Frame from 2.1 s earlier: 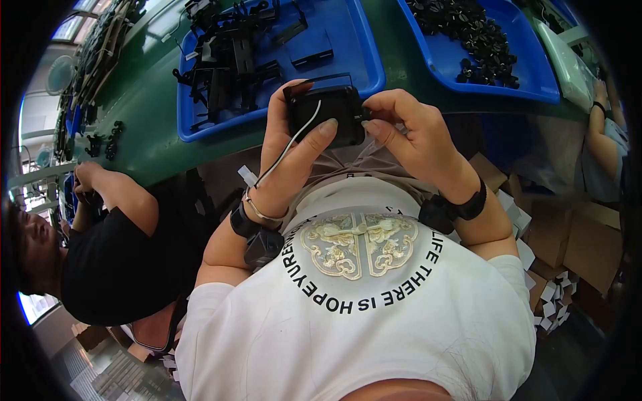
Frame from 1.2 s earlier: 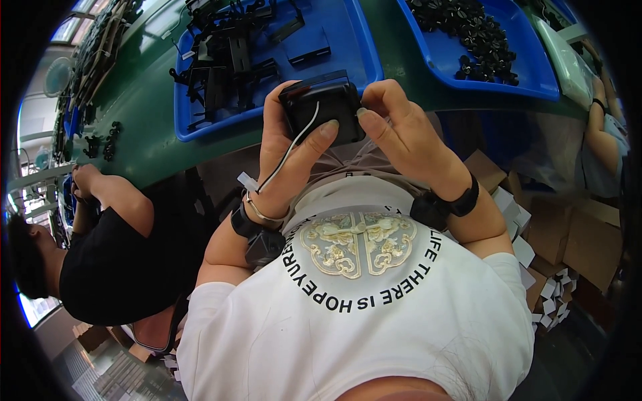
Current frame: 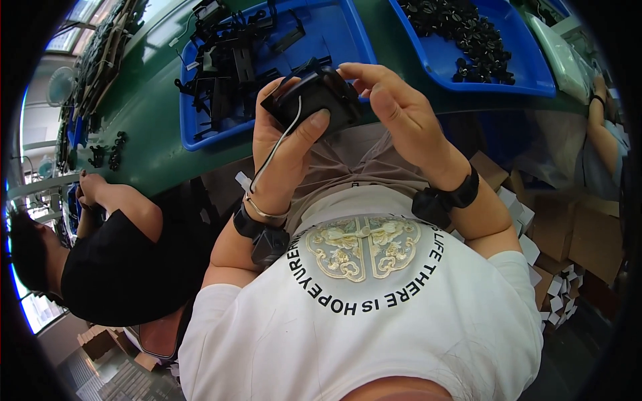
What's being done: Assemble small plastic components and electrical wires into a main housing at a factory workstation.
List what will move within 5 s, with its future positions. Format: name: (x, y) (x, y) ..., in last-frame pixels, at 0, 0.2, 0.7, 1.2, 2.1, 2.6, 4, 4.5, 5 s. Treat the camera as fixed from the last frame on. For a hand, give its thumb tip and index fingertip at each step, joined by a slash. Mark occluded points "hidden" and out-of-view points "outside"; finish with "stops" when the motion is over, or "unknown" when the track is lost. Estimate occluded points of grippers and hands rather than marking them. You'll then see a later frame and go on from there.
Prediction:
black housing with bracket and white wire: (314, 103) (298, 85) (289, 91) (281, 85) (280, 86) (298, 88) (333, 110) (343, 110) (345, 112)
small black knob screw: (352, 88) (329, 62) (317, 64) (293, 56) (297, 61) (314, 61) (368, 95) hidden hidden
left hand: (324, 116)/(291, 78) (314, 100)/(274, 70) (302, 100)/(259, 79) (294, 92)/(249, 74) (298, 94)/(253, 78) (308, 95)/(268, 75) (350, 121)/(319, 83) (332, 132)/(313, 75) (309, 116)/(320, 91)
right hand: (378, 96)/(347, 79) (367, 129)/(344, 79) (358, 142)/(321, 101) (386, 96)/(337, 56) (357, 91)/(326, 56) (383, 89)/(335, 60) (369, 96)/(349, 73) (381, 106)/(362, 76) (379, 106)/(364, 78)

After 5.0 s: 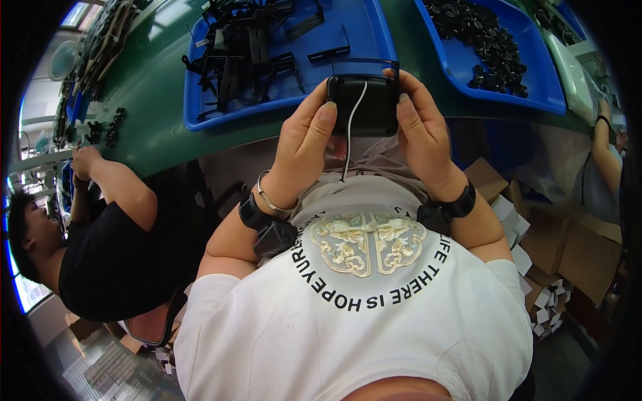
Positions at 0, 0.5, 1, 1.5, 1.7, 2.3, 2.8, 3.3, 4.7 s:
black housing with bracket and white wire: (363, 105) (361, 105) (360, 106) (359, 105) (363, 104) (354, 106) (357, 109) (358, 108) outside
left hand: (326, 105)/(338, 81) (329, 108)/(339, 80) (321, 98)/(334, 75) (323, 96)/(338, 77) (320, 90)/(341, 77) (317, 88)/(342, 86) (316, 87)/(344, 89) (321, 87)/(343, 79) (321, 160)/(329, 147)
right hand: (399, 104)/(385, 74) (404, 96)/(384, 73) (399, 105)/(386, 75) (398, 101)/(384, 73) (401, 101)/(387, 74) (403, 96)/(381, 72) (399, 100)/(381, 76) (396, 102)/(385, 70) outside

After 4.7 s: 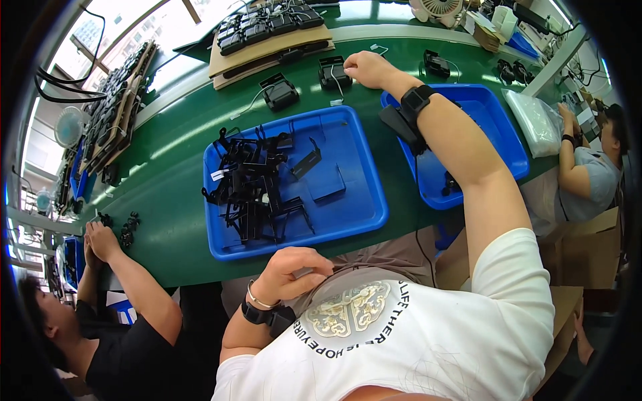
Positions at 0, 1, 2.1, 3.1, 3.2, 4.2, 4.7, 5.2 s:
black housing with bracket and white wire: (334, 75) (348, 80) (348, 80) hidden hidden hidden hidden hidden
black housing with white wire: hidden (309, 22) (312, 241) (338, 229) (339, 229) (319, 230) (337, 237) (336, 237)
black U-shaped metal bracket: (329, 194) (329, 194) (320, 194) (346, 260) (347, 260) (331, 262) (346, 270) (342, 271)
left hand: (323, 279)/(327, 270) (296, 291)/(308, 280) (300, 242)/(305, 216) (324, 219)/(320, 202) (323, 219)/(321, 202) (317, 242)/(300, 208) (338, 253)/(321, 215) (337, 252)/(319, 216)
right hand: (346, 69)/(347, 67) (304, 32)/(316, 12) (334, 205)/(325, 186) (363, 267)/(369, 247) (363, 266)/(370, 247) (424, 193)/(424, 181) (438, 183)/(437, 175) (445, 156)/(441, 149)

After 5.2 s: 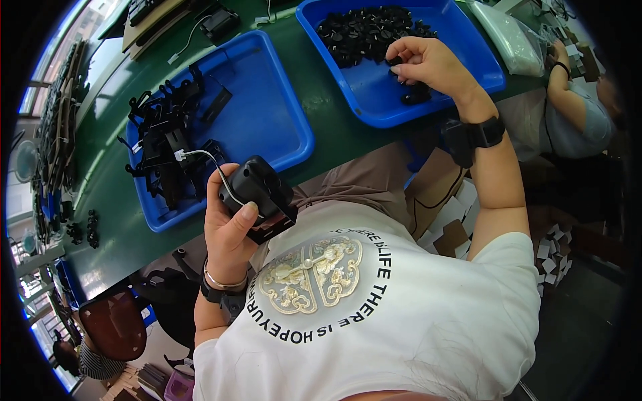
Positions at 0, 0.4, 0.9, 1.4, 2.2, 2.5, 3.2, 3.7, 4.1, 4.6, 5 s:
black housing with white wire: (255, 188) (259, 188) (256, 199) (255, 201) (260, 204) (254, 202) (254, 195) (248, 197) stops
small black knob screw: (395, 63) (328, 149) (285, 190) (290, 186) (295, 186) (285, 189) (284, 180) (277, 183) (282, 183) (280, 190) (279, 195)
left hand: (255, 208)/(235, 166) (259, 201)/(246, 160) (260, 215)/(243, 169) (274, 221)/(234, 175) (277, 218)/(239, 179) (271, 215)/(239, 179) (269, 208)/(240, 174) (264, 210)/(235, 176) (265, 209)/(235, 171) unknown
right hand: (395, 67)/(389, 59) (330, 152)/(321, 132) (292, 199)/(282, 180) (290, 195)/(299, 180) (287, 184)/(294, 179) (287, 189)/(287, 185) (283, 181)/(292, 173) (282, 184)/(284, 175) (289, 177)/(291, 169) (288, 196)/(285, 181) (277, 202)/(283, 185)

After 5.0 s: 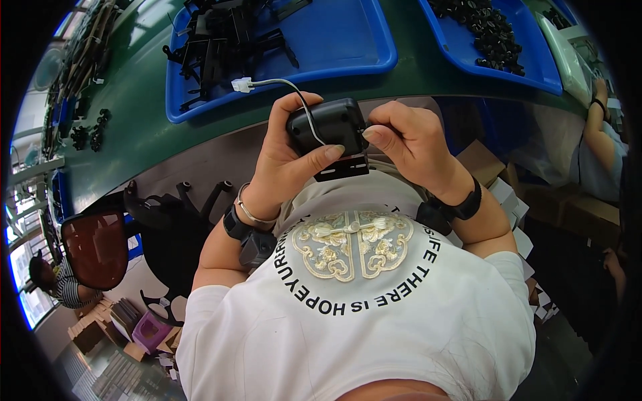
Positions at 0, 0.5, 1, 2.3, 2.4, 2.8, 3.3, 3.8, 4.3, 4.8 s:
black housing with white wire: (333, 113) (333, 112) (324, 108) (304, 91) (306, 89) (308, 95) (304, 95) (301, 96) (299, 99) (336, 117)
black U-shaped metal bracket: (351, 154) (351, 153) (348, 143) (337, 120) (337, 118) (342, 125) (336, 124) (331, 123) (329, 128) (354, 157)
small black knob screw: (367, 128) (376, 106) (362, 86) (340, 73) (340, 75) (346, 85) (340, 84) (334, 83) (335, 90) hidden
right hand: (365, 134)/(372, 119) (385, 102)/(383, 99) (390, 98)/(366, 87) (437, 98)/(373, 86) (403, 92)/(358, 85) (415, 80)/(371, 61) (403, 94)/(352, 81) (401, 119)/(358, 59) (395, 116)/(350, 65) (363, 104)/(349, 77)

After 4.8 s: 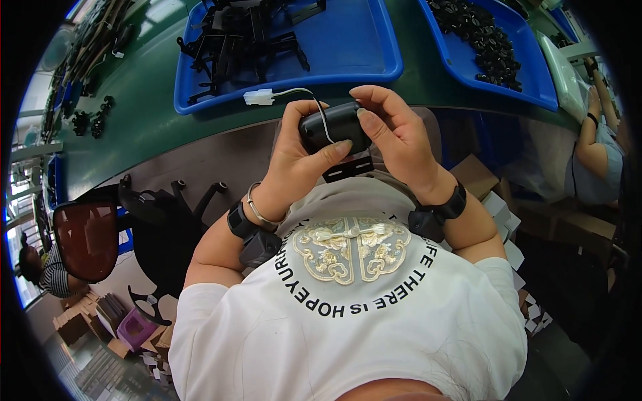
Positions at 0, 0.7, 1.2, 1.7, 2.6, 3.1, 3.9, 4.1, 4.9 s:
black housing with white wire: (334, 129) (344, 144) (326, 142) (328, 150) (334, 128) (333, 127) (321, 123) (322, 124) (319, 119)
black U-shaped metal bracket: (348, 168) (362, 180) (338, 169) (350, 137) (332, 93) (326, 103) (310, 104) (312, 107) (310, 100)
small black knob screw: hidden hidden (444, 23) (477, 36) (372, 131) (375, 119) (362, 121) stops
left hand: (344, 143)/(323, 107) (345, 167)/(337, 117) (313, 145)/(330, 105) (322, 148)/(325, 112) (325, 118)/(333, 101) (342, 138)/(330, 101) (331, 139)/(316, 97) (332, 138)/(314, 98) (332, 132)/(312, 94)
right hand: (361, 120)/(350, 92) (358, 125)/(348, 105) (447, 28)/(443, 21) (473, 37)/(474, 33) (368, 146)/(380, 125) (367, 124)/(376, 119) (368, 122)/(370, 124) (363, 121)/(366, 120) (361, 122)/(363, 117)

